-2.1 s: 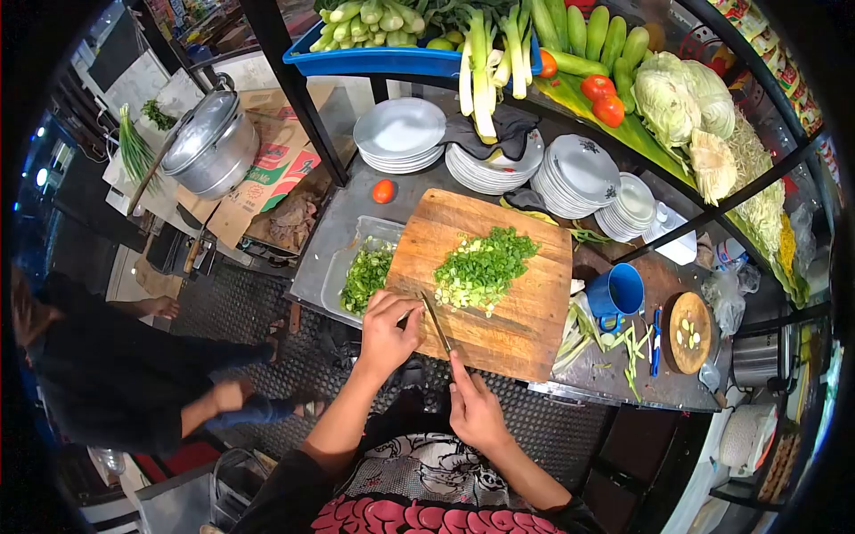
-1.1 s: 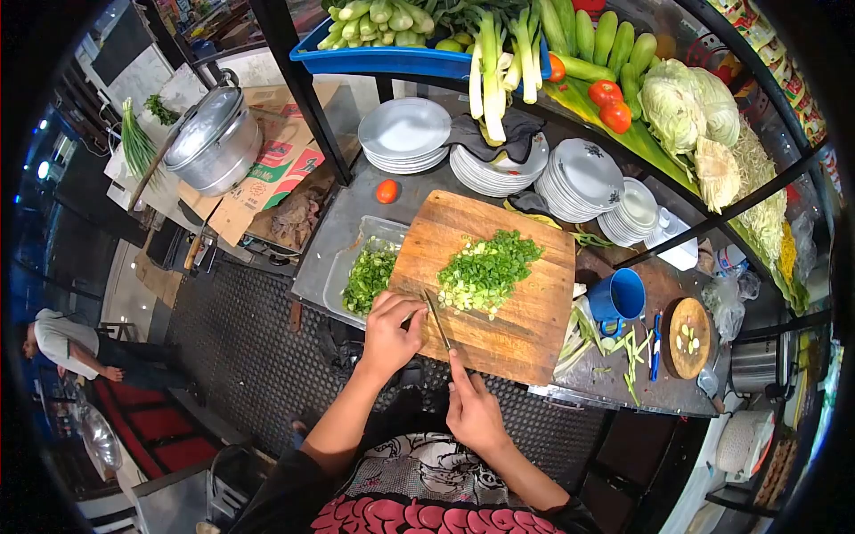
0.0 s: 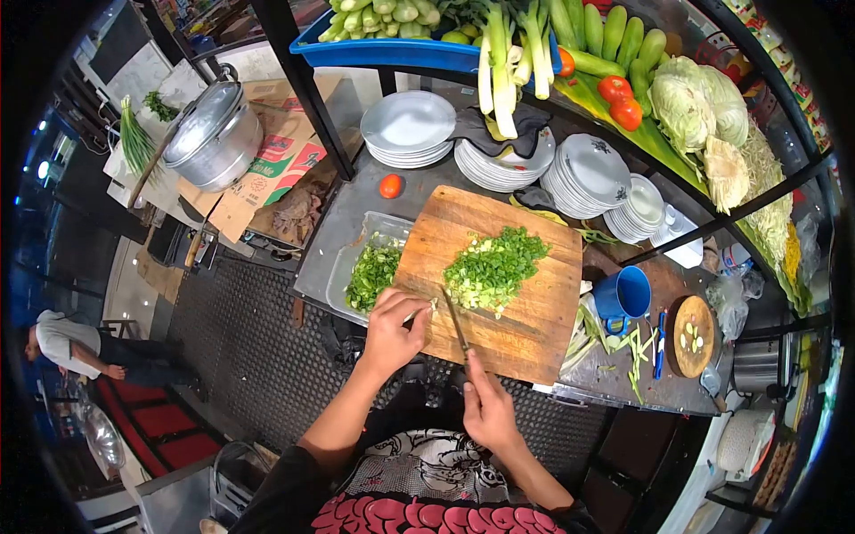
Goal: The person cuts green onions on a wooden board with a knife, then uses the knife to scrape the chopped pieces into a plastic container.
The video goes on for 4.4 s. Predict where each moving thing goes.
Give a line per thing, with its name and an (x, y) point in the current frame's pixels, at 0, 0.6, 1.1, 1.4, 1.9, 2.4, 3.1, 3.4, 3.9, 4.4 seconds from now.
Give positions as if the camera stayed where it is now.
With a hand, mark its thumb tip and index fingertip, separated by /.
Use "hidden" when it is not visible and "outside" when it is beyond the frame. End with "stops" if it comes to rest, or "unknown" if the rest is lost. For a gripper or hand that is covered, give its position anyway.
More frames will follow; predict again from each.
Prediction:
kitchen knife: (460, 332) (452, 341) (448, 342) (445, 339) (443, 338) (441, 332) (450, 338) (443, 337) (442, 337) (436, 328)
right hand: (466, 388)/(470, 352) (465, 396)/(466, 358) (462, 396)/(463, 358) (458, 392)/(459, 354) (456, 395)/(456, 354) (450, 389)/(451, 347) (459, 395)/(462, 357) (453, 392)/(456, 354) (448, 395)/(455, 352) (442, 389)/(449, 343)

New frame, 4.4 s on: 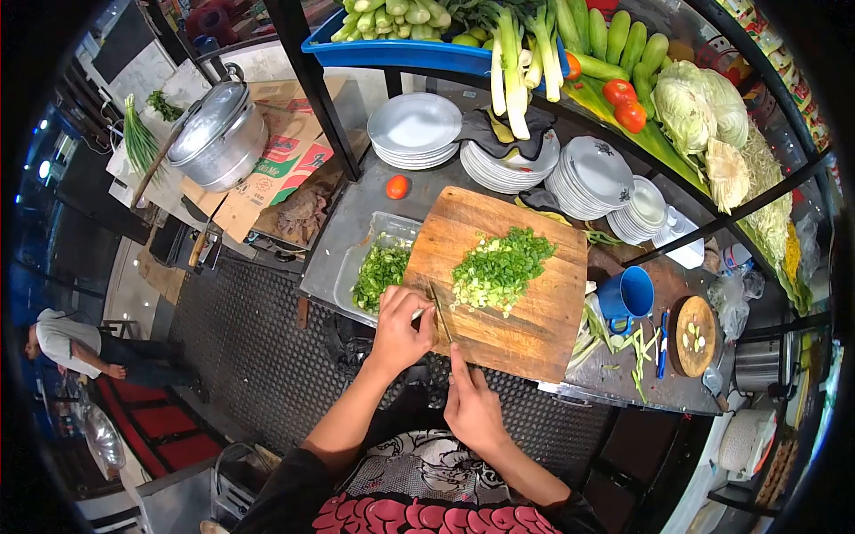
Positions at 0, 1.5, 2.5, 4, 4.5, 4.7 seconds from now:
kitchen knife: (445, 327) (449, 341) (476, 338) (455, 356) (448, 342) (449, 341)
right hand: (450, 387)/(458, 342) (458, 399)/(462, 355) (478, 392)/(484, 356) (467, 415)/(471, 376) (453, 400)/(460, 358) (453, 400)/(460, 357)

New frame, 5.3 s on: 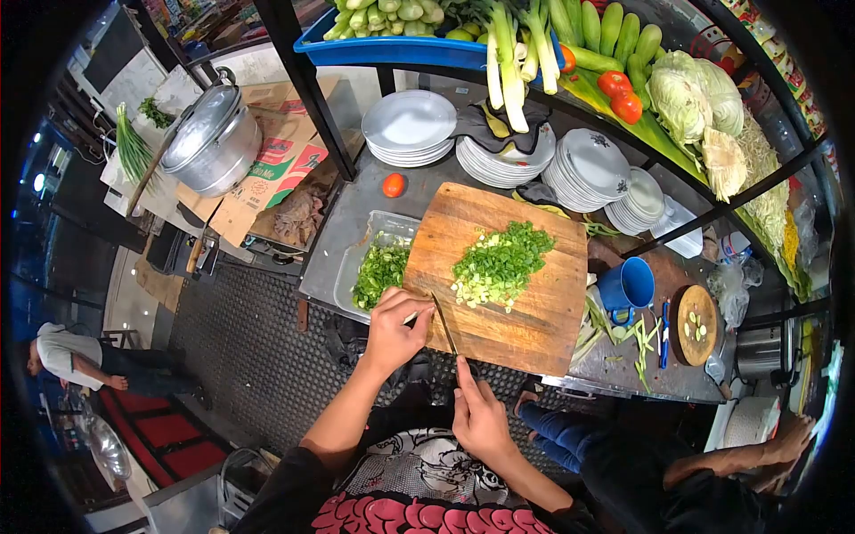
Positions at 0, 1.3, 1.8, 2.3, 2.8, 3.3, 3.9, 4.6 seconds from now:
kitchen knife: (450, 339) (446, 330) (456, 345) (450, 342) (447, 339) (447, 339) (445, 338) (463, 354)
right hand: (456, 399)/(462, 355) (455, 387)/(457, 345) (467, 401)/(469, 364) (458, 397)/(460, 359) (457, 396)/(458, 355) (457, 395)/(459, 357) (452, 393)/(455, 353) (471, 410)/(474, 375)

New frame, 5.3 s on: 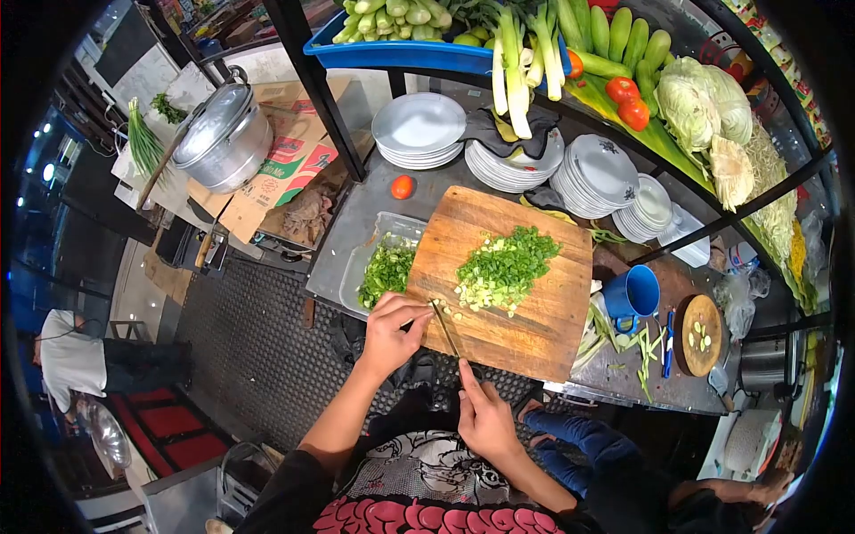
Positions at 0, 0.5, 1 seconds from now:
kitchen knife: (452, 343) (482, 343) (509, 350)
right hand: (462, 399)/(465, 357) (488, 399)/(492, 361) (507, 398)/(515, 366)

